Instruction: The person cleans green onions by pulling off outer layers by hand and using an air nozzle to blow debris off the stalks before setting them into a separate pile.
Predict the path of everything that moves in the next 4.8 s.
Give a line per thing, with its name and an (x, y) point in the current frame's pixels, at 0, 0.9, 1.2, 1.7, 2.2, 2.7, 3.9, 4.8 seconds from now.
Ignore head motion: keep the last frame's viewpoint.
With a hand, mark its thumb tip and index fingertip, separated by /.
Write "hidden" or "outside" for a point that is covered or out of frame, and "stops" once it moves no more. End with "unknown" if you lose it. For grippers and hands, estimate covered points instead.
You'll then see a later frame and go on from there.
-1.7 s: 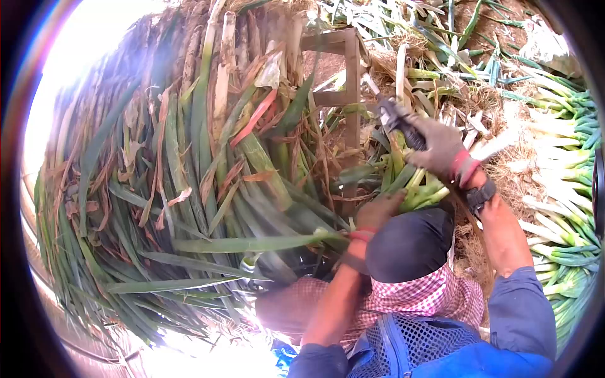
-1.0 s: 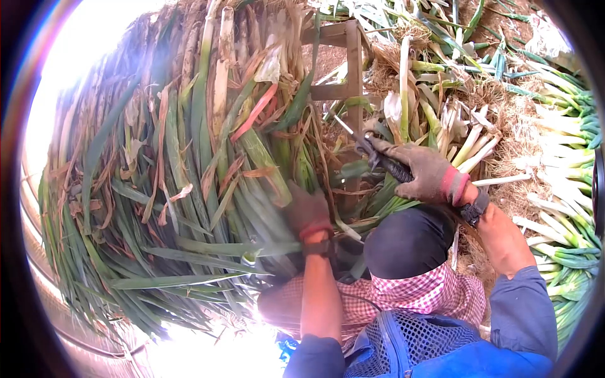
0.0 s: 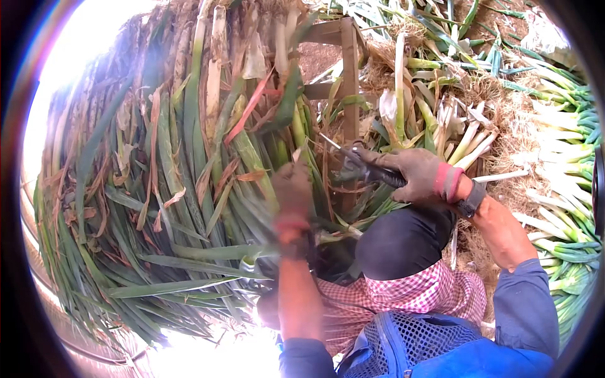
black air nozzle gun: (371, 168) (342, 152) (317, 94) (346, 119) (345, 102) (376, 146) (354, 166) (358, 97)
green onion: (299, 128) (288, 137) (289, 116) (310, 127) (327, 137) (341, 140) (443, 154) (443, 154)
green onion: hidden hidden hidden hidden hidden hidden (300, 102) (318, 119)
left hand: (299, 157)/(307, 165) (307, 165)/(298, 157) (310, 152)/(292, 146) (332, 169)/(316, 168) (345, 180)/(330, 180) (354, 184)/(342, 183) (311, 138)/(290, 129) (335, 160)/(318, 150)
right hand: (398, 195)/(363, 152) (365, 173)/(335, 138) (338, 118)/(316, 84) (366, 140)/(342, 102) (366, 128)/(349, 89) (400, 174)/(375, 128) (380, 184)/(352, 139) (366, 126)/(358, 82)

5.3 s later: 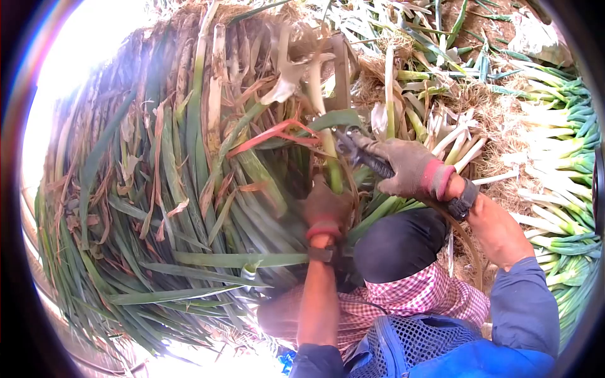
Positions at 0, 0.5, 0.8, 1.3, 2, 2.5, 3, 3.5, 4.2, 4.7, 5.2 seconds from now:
black air nozzle gun: (364, 156) (337, 78) (331, 55) outside (382, 141) (386, 182) (384, 57) (367, 174) (367, 177) (371, 171) (332, 75)
green onion: (328, 144) (348, 152) (340, 157) (377, 113) (376, 133) stops
green onion: hidden hidden hidden hidden hidden hidden hidden (294, 127) (296, 128) (317, 133) (301, 103)
left hand: (345, 186)/(326, 180) (367, 207)/(348, 200) (361, 209)/(345, 210) (379, 162)/(364, 155) (320, 194)/(303, 191) (322, 179)/(307, 173) (325, 187)/(317, 185) (304, 186)/(293, 181) (313, 184)/(302, 185) (342, 202)/(331, 203) (312, 132)/(305, 129)
right hand: (382, 177)/(359, 132) (356, 104)/(335, 79) (354, 69)/(331, 46) (446, 0)/outside (396, 175)/(380, 127) (413, 208)/(380, 164) (390, 82)/(377, 46) (385, 199)/(361, 154) (388, 200)/(363, 154) (389, 194)/(367, 149) (352, 95)/(332, 73)

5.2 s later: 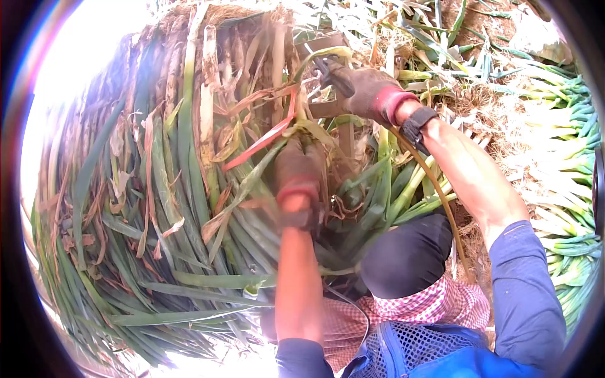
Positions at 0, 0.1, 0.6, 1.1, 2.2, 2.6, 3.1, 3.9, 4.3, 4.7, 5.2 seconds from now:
black air nozzle gun: (334, 77) (332, 84) (333, 91) (348, 122) (314, 102) (312, 86) (375, 179) (356, 154) (292, 238) (261, 164) (298, 241)
green onion: (301, 109) (300, 108) (308, 112) (312, 115) (388, 124) stops
green onion: (278, 76) (278, 76) (278, 76) (278, 76) (276, 100) (282, 97) (312, 126) (433, 167) stops
thick green onion: (206, 132) (206, 132) (206, 132) (206, 132) (206, 132) (206, 132) (206, 132) (206, 132) (213, 148) (214, 148) (217, 141)
left hand: (313, 140)/(304, 135) (310, 134)/(298, 127) (317, 146)/(315, 143) (330, 158)/(322, 155) (293, 138)/(284, 132) (296, 137)/(285, 132) (325, 178)/(314, 178) (292, 207)/(280, 196) (231, 234)/(223, 227) (219, 223)/(210, 214) (227, 206)/(215, 204)
right hand: (356, 100)/(333, 75) (356, 107)/(332, 83) (349, 110)/(335, 85) (368, 145)/(345, 113) (329, 122)/(316, 101) (326, 107)/(310, 85) (395, 205)/(370, 158) (375, 192)/(350, 130) (324, 273)/(283, 211) (281, 199)/(258, 137) (325, 275)/(288, 210)

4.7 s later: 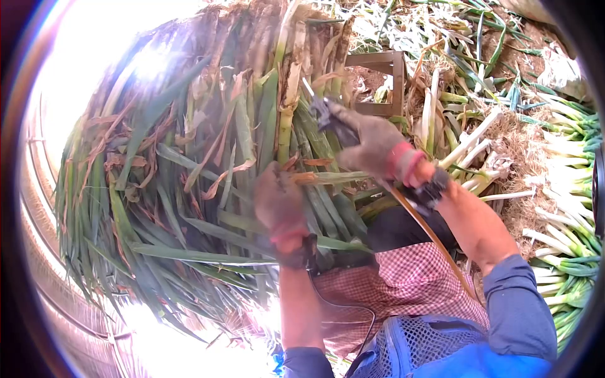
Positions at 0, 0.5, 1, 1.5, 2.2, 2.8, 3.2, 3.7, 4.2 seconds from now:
black air nozzle gun: (335, 124) (352, 183) (343, 147) (352, 137) (380, 158) (404, 137) (405, 103) (423, 152) (401, 172)
thick green onion: (286, 115) (290, 111) (291, 114) (293, 110) (357, 127) (394, 166) (409, 164) (447, 125) (447, 125)
green onion: (272, 80) (272, 80) (272, 80) (272, 80) (272, 80) (272, 80) (272, 80) (272, 80) (308, 100)
left hand: (282, 169)/(275, 161) (292, 158)/(279, 157) (293, 158)/(278, 154) (305, 160)/(281, 160) (370, 190)/(351, 194) (385, 215)/(380, 215) (403, 215)/(398, 213) (287, 126)/(272, 117) (312, 180)/(300, 176)
right hand: (345, 150)/(335, 106) (368, 213)/(348, 161) (355, 178)/(343, 132) (366, 163)/(353, 113) (404, 184)/(382, 133) (412, 164)/(402, 122) (417, 125)/(405, 98) (436, 181)/(422, 145) (424, 206)/(396, 157)

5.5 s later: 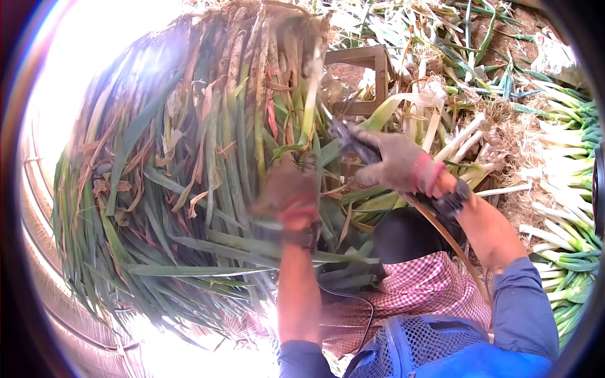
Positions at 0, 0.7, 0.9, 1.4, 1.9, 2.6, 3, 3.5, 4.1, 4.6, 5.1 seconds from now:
black air nozzle gun: (354, 143) (353, 125) (348, 107) (362, 144) (320, 188) (312, 122) (349, 192) (343, 211) (320, 136) (316, 103) (359, 159)
green onion: (308, 118) (311, 114) (318, 124) (386, 133) stops
green onion: hidden hidden hidden (257, 106) (258, 124) (260, 112) (276, 122) (277, 128) (277, 131) (282, 134) (331, 171)
left hand: (313, 154)/(293, 153) (314, 163)/(294, 157) (321, 171)/(301, 166) (380, 203)/(365, 197) (258, 173)/(251, 167) (274, 162)/(264, 165) (290, 179)/(279, 175) (294, 179)/(290, 177) (290, 180)/(286, 181) (299, 186)/(292, 183) (351, 231)/(344, 227)
right hand: (362, 170)/(353, 124) (355, 147)/(351, 106) (352, 129)/(350, 98) (375, 174)/(360, 129) (342, 212)/(318, 163) (330, 149)/(313, 106) (363, 225)/(344, 169) (365, 240)/(337, 186) (335, 159)/(319, 115) (328, 127)/(316, 94) (375, 190)/(355, 138)

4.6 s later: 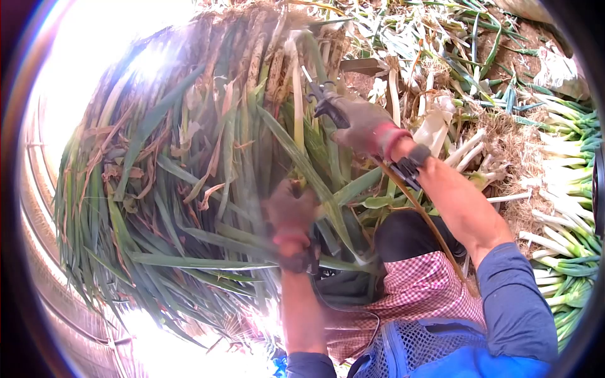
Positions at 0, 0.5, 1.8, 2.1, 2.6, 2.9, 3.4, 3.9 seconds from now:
black air nozzle gun: (329, 107) (367, 160) (371, 179) (377, 174) (352, 205) (336, 188) (342, 187) (338, 96)
green onion: (299, 130) (341, 167) (430, 176) stops
green onion: hidden hidden (296, 134) (316, 149) (297, 128) (299, 122) (301, 118) (303, 115)
left hand: (308, 184)/(302, 181) (356, 230)/(349, 227) (332, 235)/(326, 238) (310, 212)/(298, 207) (306, 159)/(290, 153) (301, 154)/(287, 152) (300, 151)/(284, 148) (302, 151)/(285, 147)
right hand: (339, 130)/(329, 99) (380, 189)/(364, 141) (383, 214)/(365, 159) (379, 199)/(372, 147) (360, 227)/(350, 172) (344, 218)/(338, 165) (348, 214)/(345, 159) (337, 122)/(342, 90)

